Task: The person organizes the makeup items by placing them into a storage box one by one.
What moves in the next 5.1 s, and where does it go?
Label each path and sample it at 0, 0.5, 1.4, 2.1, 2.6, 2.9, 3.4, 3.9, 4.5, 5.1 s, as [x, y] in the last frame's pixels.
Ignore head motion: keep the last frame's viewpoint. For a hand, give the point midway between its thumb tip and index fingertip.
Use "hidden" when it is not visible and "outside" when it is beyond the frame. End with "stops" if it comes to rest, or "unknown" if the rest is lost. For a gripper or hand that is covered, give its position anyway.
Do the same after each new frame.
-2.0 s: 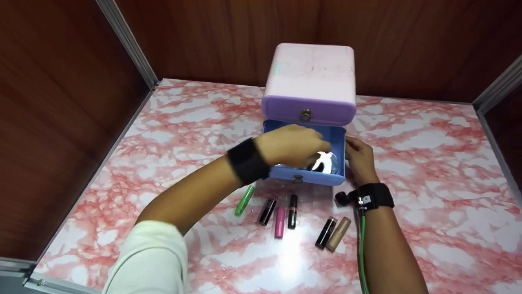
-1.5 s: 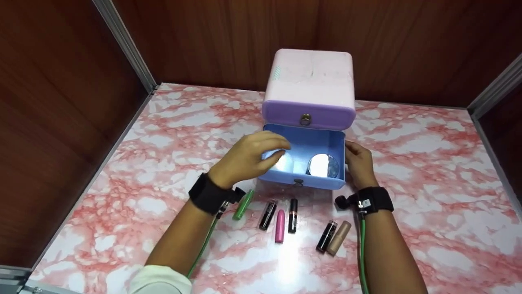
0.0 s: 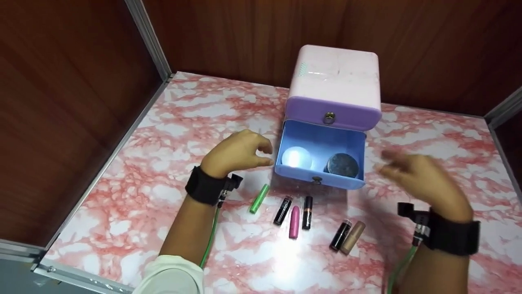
blue drawer: [321, 157] [321, 157] [323, 156] [323, 150] [324, 145] [324, 142] [324, 138] stops
left hand: [277, 158] [278, 176] [281, 170] [280, 158] [284, 149] [282, 145] [289, 138] [289, 136] [289, 137] [288, 132]
right hand: [381, 157] [365, 192] [367, 186] [364, 173] [362, 162] [360, 158] [359, 149] [359, 146] [358, 145] [355, 148]

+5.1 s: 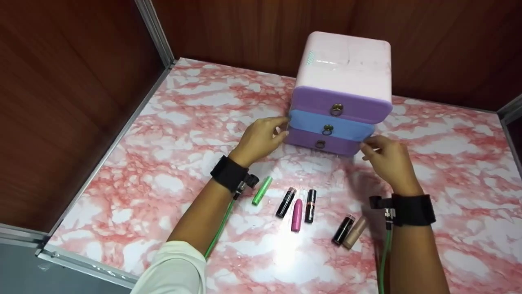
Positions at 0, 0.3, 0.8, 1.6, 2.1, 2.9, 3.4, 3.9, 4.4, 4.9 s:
purple drawer with ring pull: [323, 143] [323, 143] [322, 142] [321, 142] [321, 147] [318, 158] [316, 162] [316, 166] stops
left hand: [293, 123] [292, 108] [295, 105] [303, 110] [304, 110] [303, 111] [304, 109] [304, 110] [303, 111] [283, 107]
right hand: [362, 142] [338, 147] [326, 145] [319, 147] [318, 157] [316, 181] [315, 195] [314, 203] [314, 206] [335, 201]

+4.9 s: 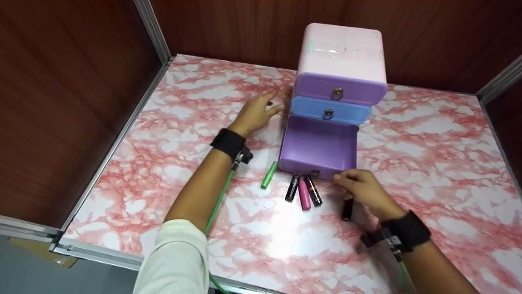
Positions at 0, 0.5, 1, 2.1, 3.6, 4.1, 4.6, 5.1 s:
red lip pencil with silver cap: hidden [230, 158] [231, 158] [265, 146] [296, 142] [295, 144] [289, 149] hidden
left hand: [285, 95] [253, 118] [241, 152] [275, 140] [301, 136] [307, 130] [302, 133] [298, 135]
right hand: [339, 178] [364, 173] [362, 170] [357, 168] [376, 99] stops

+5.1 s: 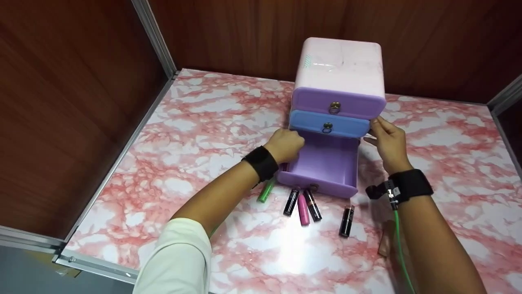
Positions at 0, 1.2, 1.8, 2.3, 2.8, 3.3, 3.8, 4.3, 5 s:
green lip balm tube: [267, 189] [267, 189] [263, 186] [280, 155] [308, 150] [305, 161] [299, 168] stops
left hand: [298, 148] [276, 160] [273, 173] [290, 142] [318, 142] [312, 152] [306, 155] [300, 157] [307, 153]

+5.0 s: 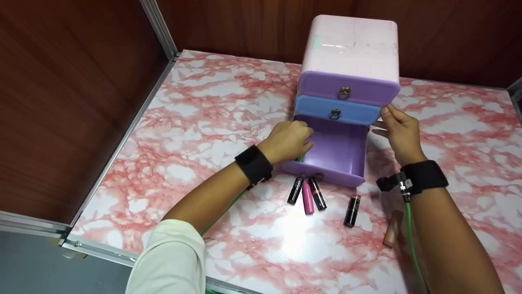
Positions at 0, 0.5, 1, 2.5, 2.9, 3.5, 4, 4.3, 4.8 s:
pink lip balm tube: [308, 198] [308, 198] [308, 201] [326, 148] [327, 153] [318, 154] [312, 153] stops
left hand: [313, 141] [317, 178] [317, 201] [339, 151] [335, 159] [322, 161] [316, 160] [315, 157] [321, 148]

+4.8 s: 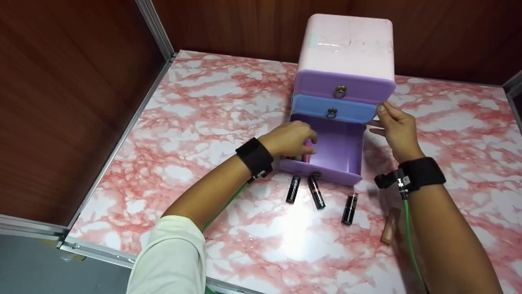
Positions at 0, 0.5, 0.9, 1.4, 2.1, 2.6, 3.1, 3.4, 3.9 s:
black lipstick with pink end: [293, 189] [293, 189] [293, 189] [294, 190] [295, 190] [307, 177] [322, 146] [327, 147] [325, 151]
left hand: [319, 147] [346, 176] [353, 205] [344, 184] [300, 182] [314, 173] [330, 141] [336, 137] [334, 147]

